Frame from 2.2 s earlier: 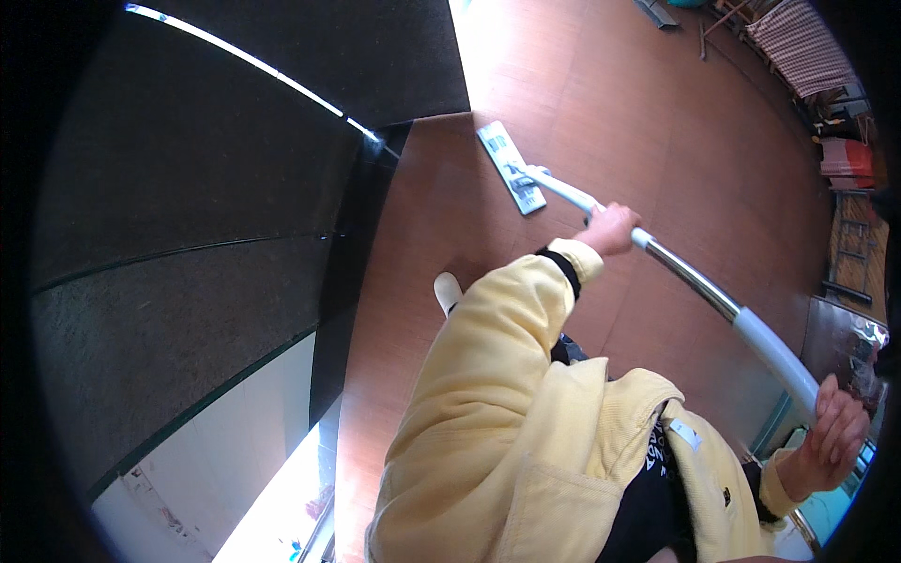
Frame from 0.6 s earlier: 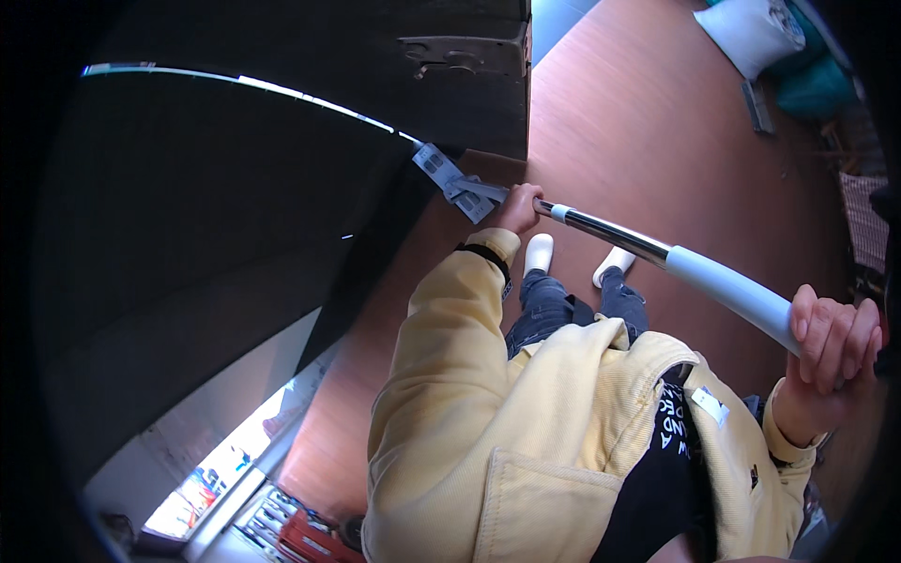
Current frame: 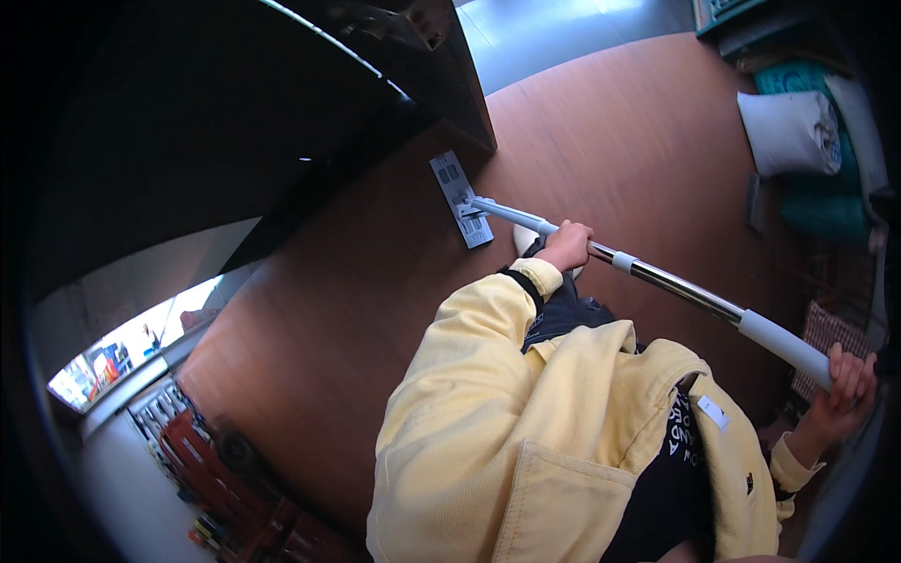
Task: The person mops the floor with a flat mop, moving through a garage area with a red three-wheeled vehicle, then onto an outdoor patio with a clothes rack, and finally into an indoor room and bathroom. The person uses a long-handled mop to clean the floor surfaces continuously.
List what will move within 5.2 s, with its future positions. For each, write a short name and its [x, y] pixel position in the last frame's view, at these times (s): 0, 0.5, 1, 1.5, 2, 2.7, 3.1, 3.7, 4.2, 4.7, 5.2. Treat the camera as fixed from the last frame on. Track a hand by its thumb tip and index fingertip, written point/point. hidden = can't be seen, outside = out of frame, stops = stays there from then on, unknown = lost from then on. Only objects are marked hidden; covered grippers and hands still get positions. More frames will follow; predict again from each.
long-handled flat mop: [622, 260] [416, 233] [573, 184] [756, 159] [701, 27] outside outside [282, 30] [270, 19] [276, 8] [270, 9]
left hand: [582, 250]/[587, 244] [416, 238]/[414, 233] [551, 205]/[554, 200] [739, 174]/[741, 169] [701, 29]/[703, 26] outside outside [307, 51]/[295, 53] [293, 37]/[288, 36] [303, 27]/[296, 26] [296, 28]/[290, 27]
right hand: [868, 375]/[858, 395] [547, 199]/[557, 222] [772, 154]/[774, 185] unknown

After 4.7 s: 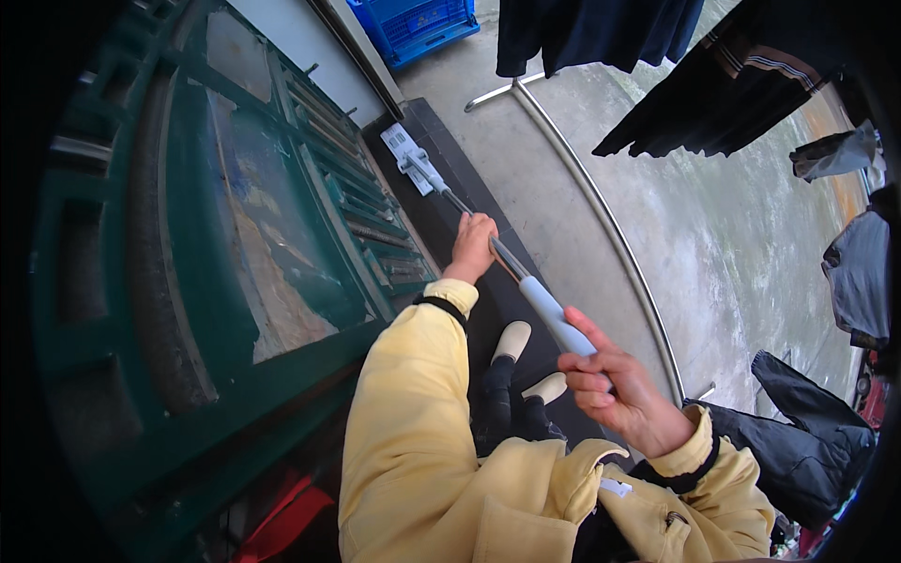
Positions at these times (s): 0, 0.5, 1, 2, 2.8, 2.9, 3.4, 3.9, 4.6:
long-handled flat mop: [493, 242] [498, 226] [513, 233] [449, 125] [421, 88] [427, 91] [422, 98] [547, 221] [616, 352]
left hand: [492, 242]/[492, 236] [498, 226]/[497, 220] [518, 241]/[517, 231] [468, 153]/[467, 151] [456, 127]/[447, 126] [459, 133]/[451, 131] [453, 140]/[449, 139] [549, 242]/[545, 237] [599, 357]/[598, 354]
right hand: [582, 370]/[569, 314] [594, 350]/[579, 297] [627, 364]/[607, 311] [571, 140]/[542, 129] [574, 62]/[536, 52] [575, 66]/[545, 55] [564, 90]/[552, 63] [738, 356]/[724, 342] [728, 482]/[730, 457]

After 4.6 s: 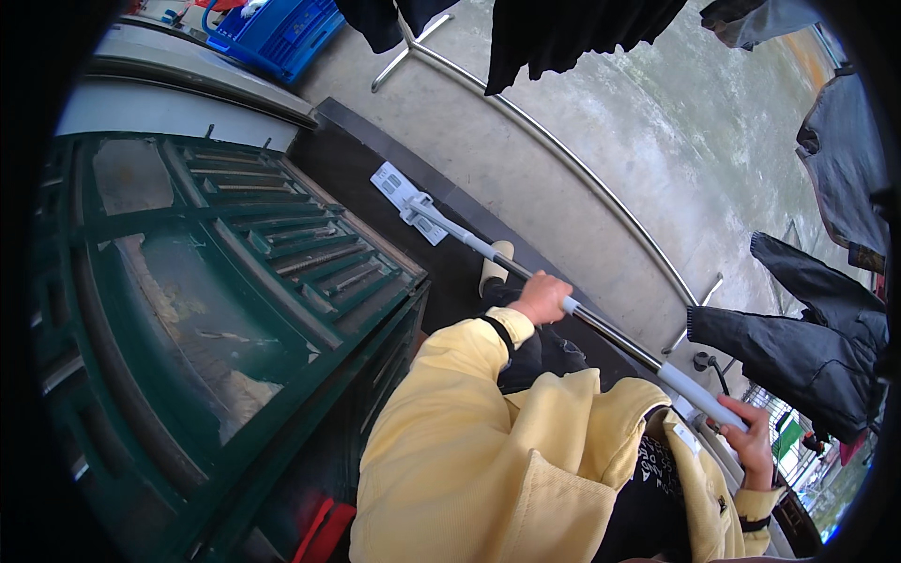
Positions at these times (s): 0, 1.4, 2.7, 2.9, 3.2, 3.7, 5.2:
long-handled flat mop: [569, 304] [423, 87] [681, 450] [654, 425] [572, 411] [628, 481] [715, 479]
left hand: [562, 306]/[560, 303] [429, 114]/[424, 108] [674, 447]/[677, 442] [641, 410]/[641, 406] [544, 376]/[543, 373] [605, 457]/[617, 454] [677, 436]/[679, 434]
right hand: [720, 429]/[720, 400] [574, 108]/[561, 94] unknown

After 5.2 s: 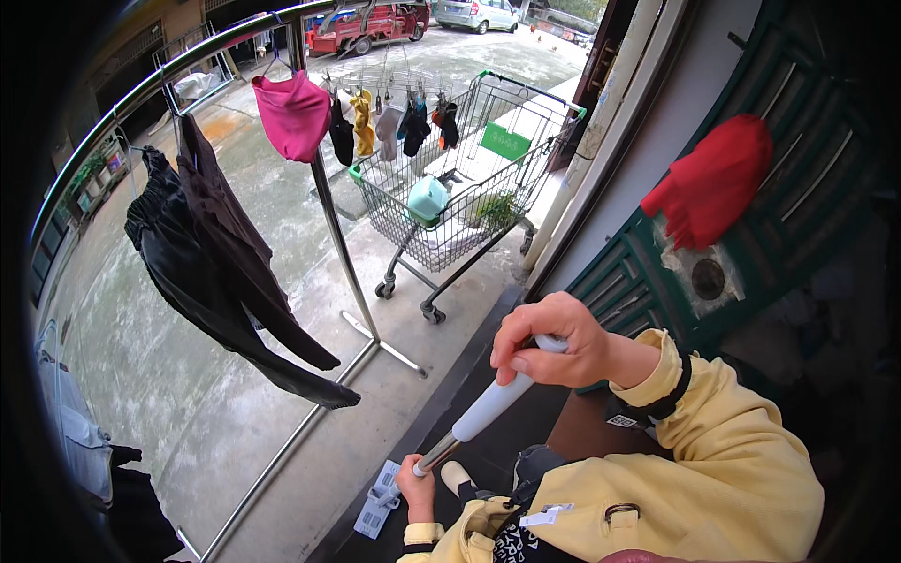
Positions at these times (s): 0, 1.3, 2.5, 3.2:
long-handled flat mop: [420, 469] [443, 415] [437, 389] [399, 373]
left hand: [427, 461]/[422, 460] [433, 457]/[423, 452] [435, 432]/[428, 430] [410, 392]/[409, 391]
right hand: [517, 361]/[501, 363] [518, 317]/[501, 311] [515, 270]/[504, 271] [448, 164]/[432, 168]

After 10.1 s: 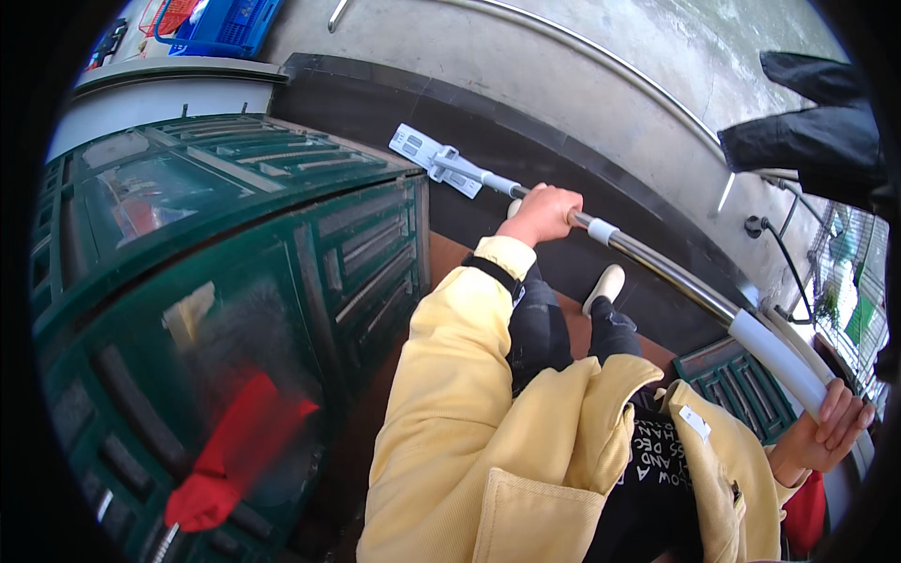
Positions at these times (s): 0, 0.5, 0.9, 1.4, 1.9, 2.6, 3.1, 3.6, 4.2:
long-handled flat mop: [600, 229] [457, 160] [528, 243] [613, 432] [650, 440] [727, 452] [733, 451] [701, 463] [735, 442]
left hand: [571, 219]/[572, 215] [473, 159]/[475, 156] [524, 209]/[527, 209] [594, 366]/[595, 366] [610, 379]/[610, 381] [708, 414]/[710, 417] [712, 423]/[713, 424] [691, 438]/[689, 436] [722, 411]/[720, 410]
right hand: [853, 428]/[850, 427] [838, 417]/[836, 415] [779, 493]/[775, 489] [707, 562]/[706, 559] [714, 556]/[711, 550] outside [711, 560]/[702, 560] outside [693, 557]/[694, 555]

